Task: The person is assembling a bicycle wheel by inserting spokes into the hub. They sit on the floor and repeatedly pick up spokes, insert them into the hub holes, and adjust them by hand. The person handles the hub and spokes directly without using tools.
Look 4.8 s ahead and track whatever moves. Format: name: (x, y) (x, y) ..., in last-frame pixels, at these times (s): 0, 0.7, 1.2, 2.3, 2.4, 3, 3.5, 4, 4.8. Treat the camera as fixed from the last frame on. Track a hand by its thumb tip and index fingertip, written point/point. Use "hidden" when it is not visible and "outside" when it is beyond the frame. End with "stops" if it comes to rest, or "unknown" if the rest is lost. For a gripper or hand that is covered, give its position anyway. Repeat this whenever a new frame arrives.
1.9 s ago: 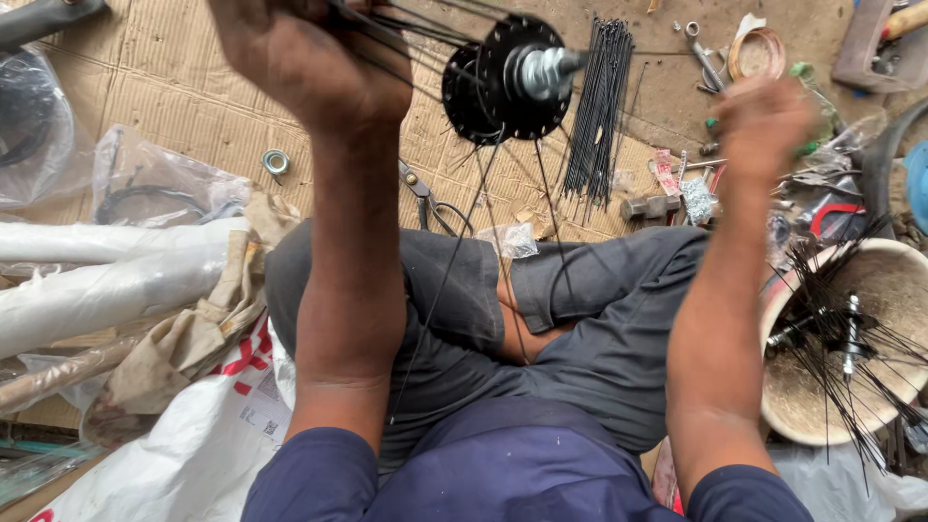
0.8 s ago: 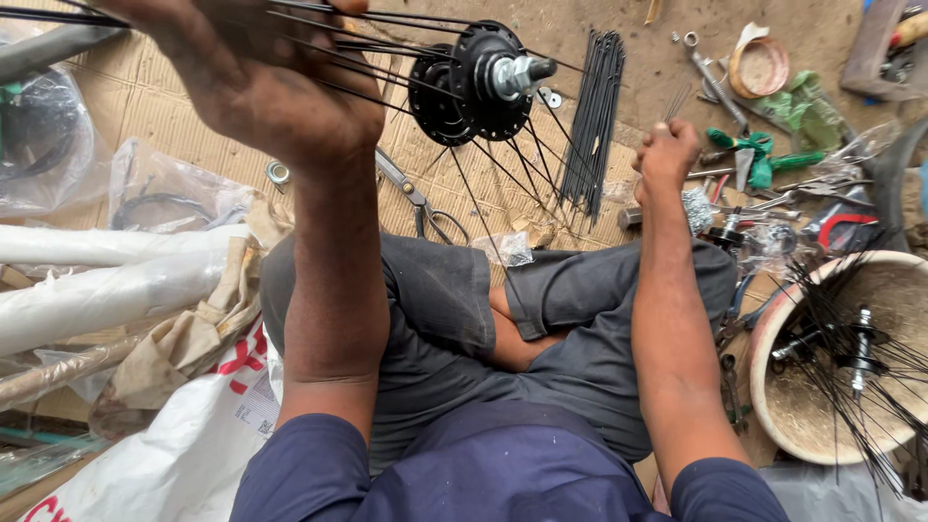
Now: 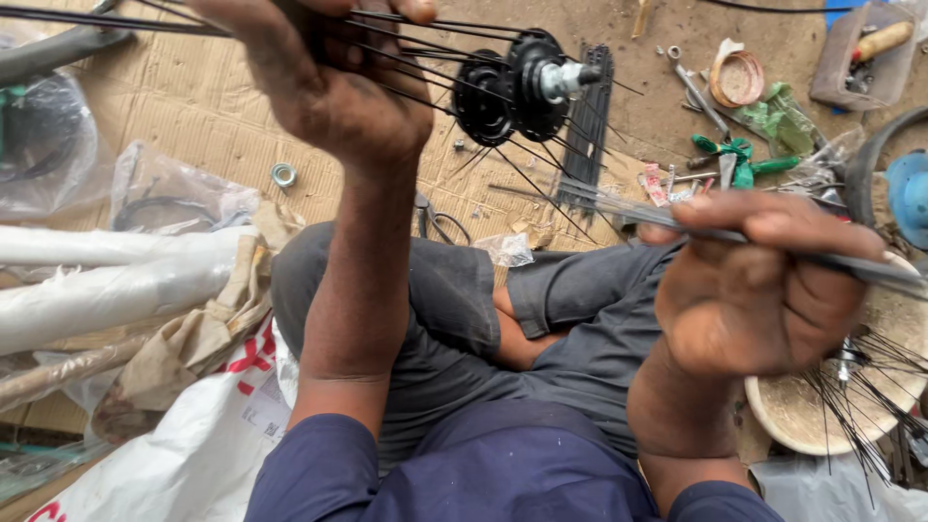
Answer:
black bicycle hub with spokes: (516, 90) (516, 91) (501, 142) (501, 139) (499, 137) (510, 139) (511, 136) (525, 145) (516, 141)
bunch of black spokes: (740, 238) (704, 181) (763, 219) (744, 159) (745, 156) (737, 141) (730, 137) (723, 168) (686, 247)
left hand: (244, 47)/outside (254, 45)/outside (297, 9)/(383, 29) (359, 37)/(446, 52) (357, 37)/(446, 51) (352, 27)/(438, 53) (337, 21)/(418, 44) (301, 3)/(397, 25) (305, 5)/(415, 30)
right hand: (802, 261)/(789, 221) (624, 192)/(617, 183) (830, 288)/(803, 247) (828, 172)/(766, 154) (832, 168)/(768, 152) (799, 143)/(749, 132) (764, 148)/(735, 113) (677, 170)/(701, 104) (655, 256)/(687, 189)

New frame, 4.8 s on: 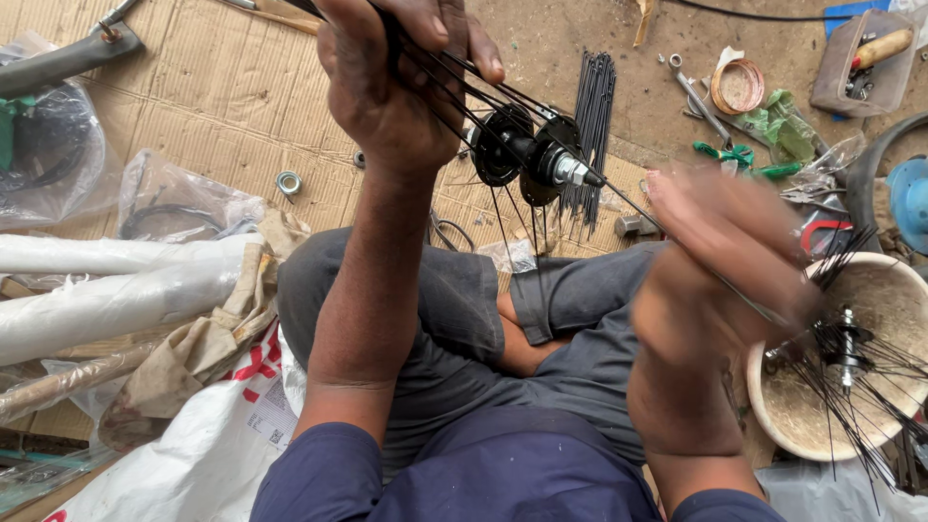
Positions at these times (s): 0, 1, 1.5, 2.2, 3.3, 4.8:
black bicycle hub with spokes: (528, 152) (516, 144) (521, 143) (463, 179) (481, 174) (500, 140)
bunch of black spokes: hidden (617, 126) (737, 80) (724, 261) (717, 244) (755, 238)
left hand: (326, 20)/(431, 44) outside outside/(393, 9) outside/(346, 6) outside outside/(340, 15)
right hand: (665, 267)/(697, 202) (612, 129)/(616, 126) (711, 89)/(701, 97) (809, 332)/(805, 285) (670, 221)/(667, 200) outside/(852, 251)

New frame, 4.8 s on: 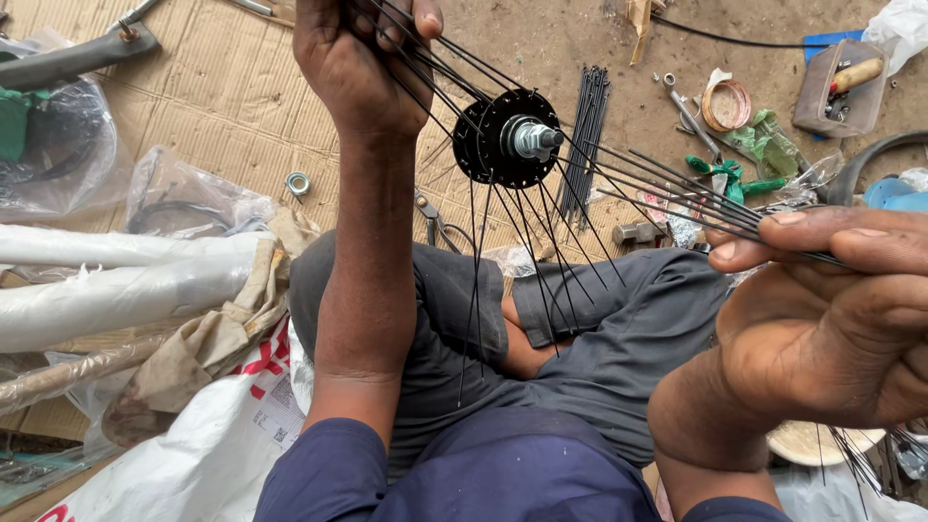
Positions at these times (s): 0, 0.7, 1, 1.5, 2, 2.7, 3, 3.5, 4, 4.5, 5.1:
black bicycle hub with spokes: (508, 139) (514, 140) (516, 131) (516, 125) (513, 120) (511, 113) (501, 111) (512, 117) (522, 117) (525, 129) (532, 134)
bunch of black spokes: (754, 229) (750, 179) (746, 151) (752, 129) (748, 120) (748, 74) (740, 65) (684, 143) (784, 203) (698, 164) (763, 176)
left hand: outside/(359, 14) outside/(377, 1) outside/(368, 5) outside outside outside outside outside/(358, 1) outside outside/(369, 7) outside/(393, 9)
right hand: (926, 300)/(843, 241) (813, 198)/(750, 176) (819, 161)/(748, 158) (834, 141)/(760, 144) (800, 110)/(746, 116) (745, 72)/(708, 71) (671, 72)/(664, 73) (620, 137)/(632, 121) (861, 208)/(831, 163) (636, 149)/(630, 135) (739, 187)/(722, 130)

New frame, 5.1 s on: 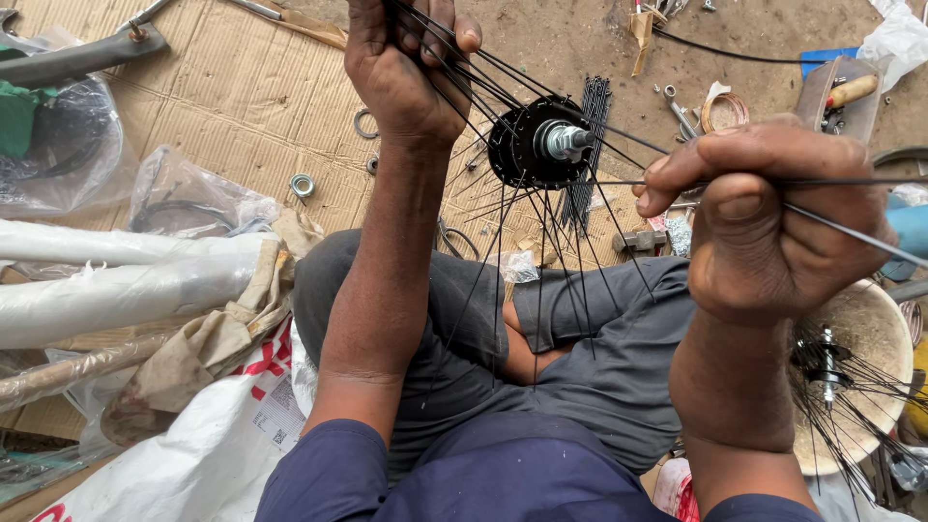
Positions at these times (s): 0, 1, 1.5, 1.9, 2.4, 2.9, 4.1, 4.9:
black bicycle hub with spokes: (539, 144) (541, 148) (542, 152) (546, 156) (558, 162) (575, 153) (551, 163) (602, 270)
bunch of black spokes: (768, 186) (752, 138) (728, 142) (714, 138) hidden hidden hidden hidden
single black spoke: hidden hidden hidden hidden hidden (594, 182) (749, 235) hidden
left hand: outside/(406, 21) outside/(407, 23) outside/(409, 26) outside/(422, 17) outside/(457, 24) outside/(470, 28) outside/(438, 27) (558, 135)/(595, 185)
right hand: (746, 197)/(728, 141) (722, 132)/(709, 112) (688, 142)/(675, 123) (609, 165)/(636, 105) (625, 166)/(629, 168) (606, 157)/(607, 163) (709, 233)/(766, 207) (592, 161)/(564, 181)

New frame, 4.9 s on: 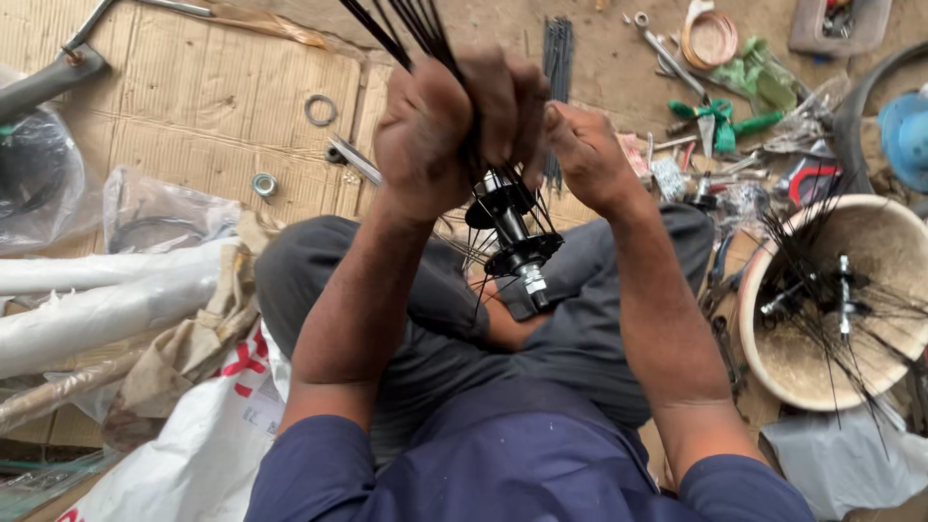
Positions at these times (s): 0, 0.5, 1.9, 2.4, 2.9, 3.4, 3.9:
black bicycle hub with spokes: (510, 229) (602, 280) (620, 325) (603, 302) (655, 384) (646, 353) (643, 336)
left hand: (418, 91)/(498, 137) (604, 230)/(613, 249) (729, 249)/(667, 264) (721, 245)/(670, 257) (704, 277)/(661, 276) (672, 247)/(635, 250) (592, 223)/(589, 233)
right hand: (549, 109)/(527, 136) (730, 102)/(707, 115) (842, 167)/(734, 137) (806, 133)/(742, 111) (797, 215)/(762, 208) (718, 191)/(691, 193) (740, 166)/(719, 172)

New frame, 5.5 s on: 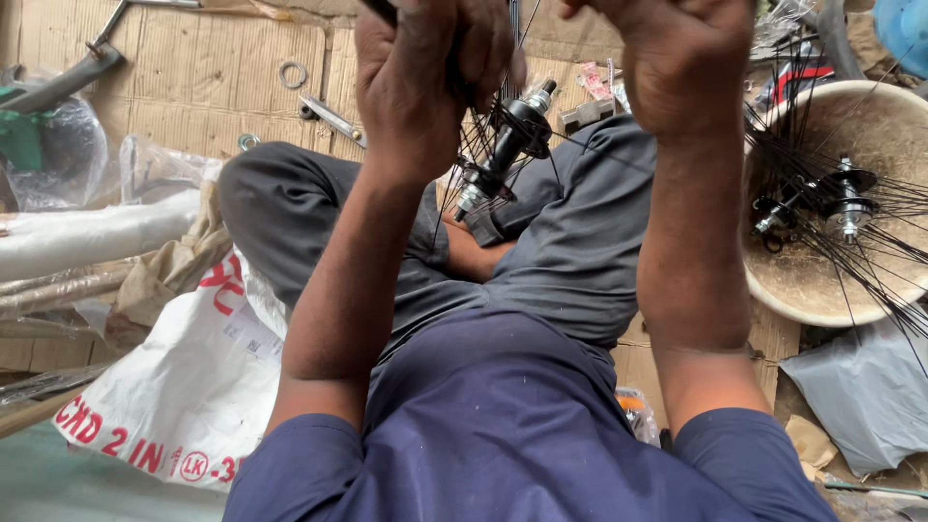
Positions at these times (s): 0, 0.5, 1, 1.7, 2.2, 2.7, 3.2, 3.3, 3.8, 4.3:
black bicycle hub with spokes: (505, 151) (470, 127) (464, 139) (439, 162) (512, 170) (498, 188) (536, 135) (531, 162) (520, 169) (542, 179)
left hand: (419, 5)/(458, 63) outside/(443, 21) (305, 25)/(404, 57) (316, 33)/(402, 43) outside/(507, 37) unknown

